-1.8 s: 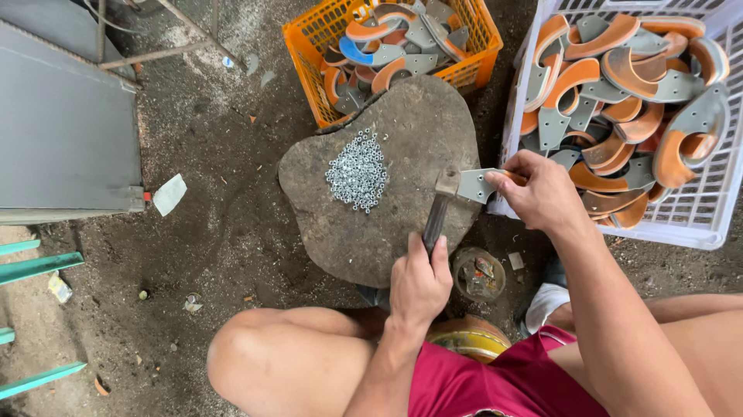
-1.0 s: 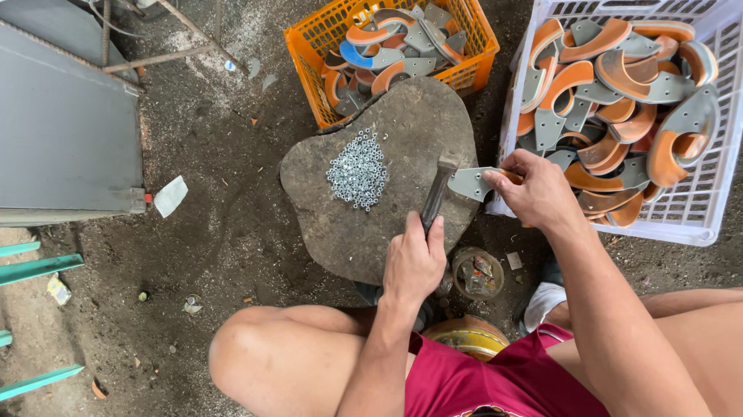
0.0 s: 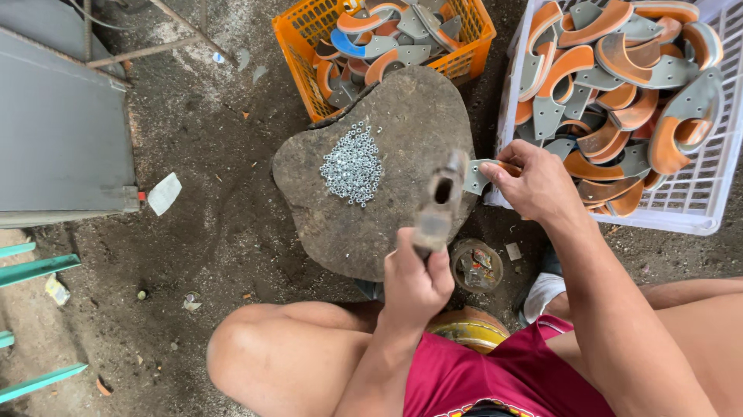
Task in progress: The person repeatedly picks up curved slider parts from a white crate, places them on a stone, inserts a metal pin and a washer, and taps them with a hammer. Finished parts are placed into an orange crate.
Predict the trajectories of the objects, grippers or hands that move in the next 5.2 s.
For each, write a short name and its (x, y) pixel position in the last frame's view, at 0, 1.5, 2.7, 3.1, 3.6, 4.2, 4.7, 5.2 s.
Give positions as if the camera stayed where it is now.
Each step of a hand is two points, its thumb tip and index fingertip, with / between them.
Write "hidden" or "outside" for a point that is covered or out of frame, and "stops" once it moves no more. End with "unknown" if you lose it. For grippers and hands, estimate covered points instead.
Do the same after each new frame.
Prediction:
hammer: (440, 206) (429, 267) (437, 247) (440, 245) (436, 247) (425, 216) (439, 211) (452, 205)
curved orange and gray slider part: (488, 174) (441, 47) (407, 42) stops
curved orange and gray slider part: hidden hidden hidden hidden (606, 133) (471, 189) (491, 191) (486, 186)
left hand: (441, 242)/(430, 239) (444, 291)/(430, 291) (451, 275)/(441, 278) (454, 273)/(441, 277) (453, 273)/(440, 280) (430, 244)/(421, 236) (447, 251)/(435, 244) (457, 270)/(455, 272)
right hand: (485, 170)/(504, 166) (494, 42)/(530, 10) (554, 167)/(554, 184) (533, 168)/(537, 175) (618, 126)/(608, 128) (470, 192)/(478, 183) (378, 208)/(375, 198) (368, 194)/(372, 188)

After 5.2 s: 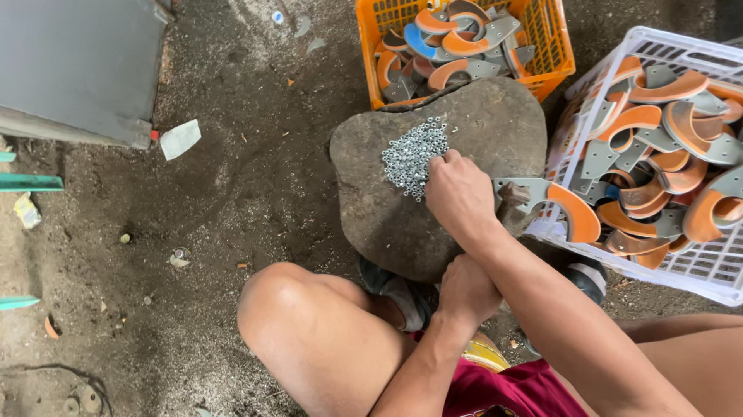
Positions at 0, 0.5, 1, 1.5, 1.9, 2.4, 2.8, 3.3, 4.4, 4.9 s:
hammer: (511, 208) (500, 213) (498, 216) (502, 213) (535, 228) (525, 215) (505, 206) (510, 196) (501, 210) (502, 210)
curved orange and gray slider part: (553, 197) (527, 191) (525, 190) (539, 193) (561, 193) (554, 192) (544, 190) (553, 193) (537, 186) (537, 186)
left hand: (503, 273)/(497, 275) (499, 243)/(480, 237) (498, 246)/(479, 241) (502, 241)/(483, 237) (543, 268)/(521, 248) (537, 247)/(525, 246) (507, 233)/(486, 228) (500, 259)/(495, 258) (498, 237)/(475, 234) (499, 237)/(477, 238)
right hand: (433, 178)/(437, 173) (531, 191)/(535, 182) (530, 195)/(525, 185) (549, 197)/(550, 189) (552, 195)/(552, 186) (548, 194)/(550, 185) (552, 194)/(557, 182) (434, 184)/(442, 183) (538, 207)/(531, 196) (537, 210)/(529, 200)

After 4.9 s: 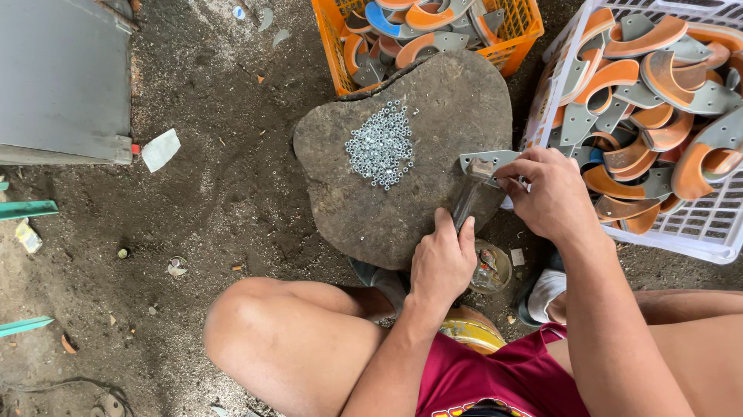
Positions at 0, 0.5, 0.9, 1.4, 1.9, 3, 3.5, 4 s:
hammer: (471, 191) (472, 192) (469, 190) (482, 229) (503, 202) (472, 221) (484, 196) (486, 199)
curved orange and gray slider part: (504, 162) (505, 162) (515, 164) (515, 156) (515, 156) (525, 173) (514, 175) (524, 182)
left hand: (470, 219)/(450, 222) (472, 220)/(452, 219) (471, 221)/(448, 218) (496, 258)/(476, 238) (498, 226)/(480, 211) (481, 231)/(461, 230) (479, 230)/(458, 235) (477, 231)/(458, 236)
right hand: (509, 187)/(500, 177) (510, 185)/(502, 175) (527, 178)/(528, 154) (525, 167)/(531, 140) (525, 170)/(527, 140) (409, 148)/(410, 143) (481, 137)/(475, 131) (483, 162)/(481, 153)

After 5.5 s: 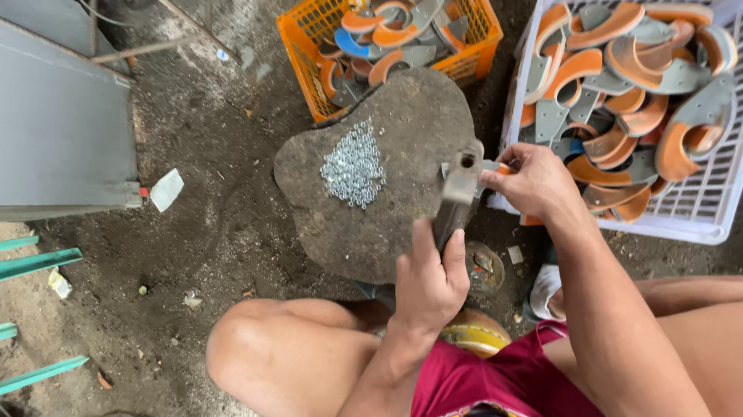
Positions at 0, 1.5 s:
hammer: (457, 195) (441, 218)
curved orange and gray slider part: (495, 171) (386, 9)
left hand: (457, 240)/(442, 229) (445, 239)/(429, 237)
right hand: (479, 180)/(504, 172) (566, 185)/(609, 164)

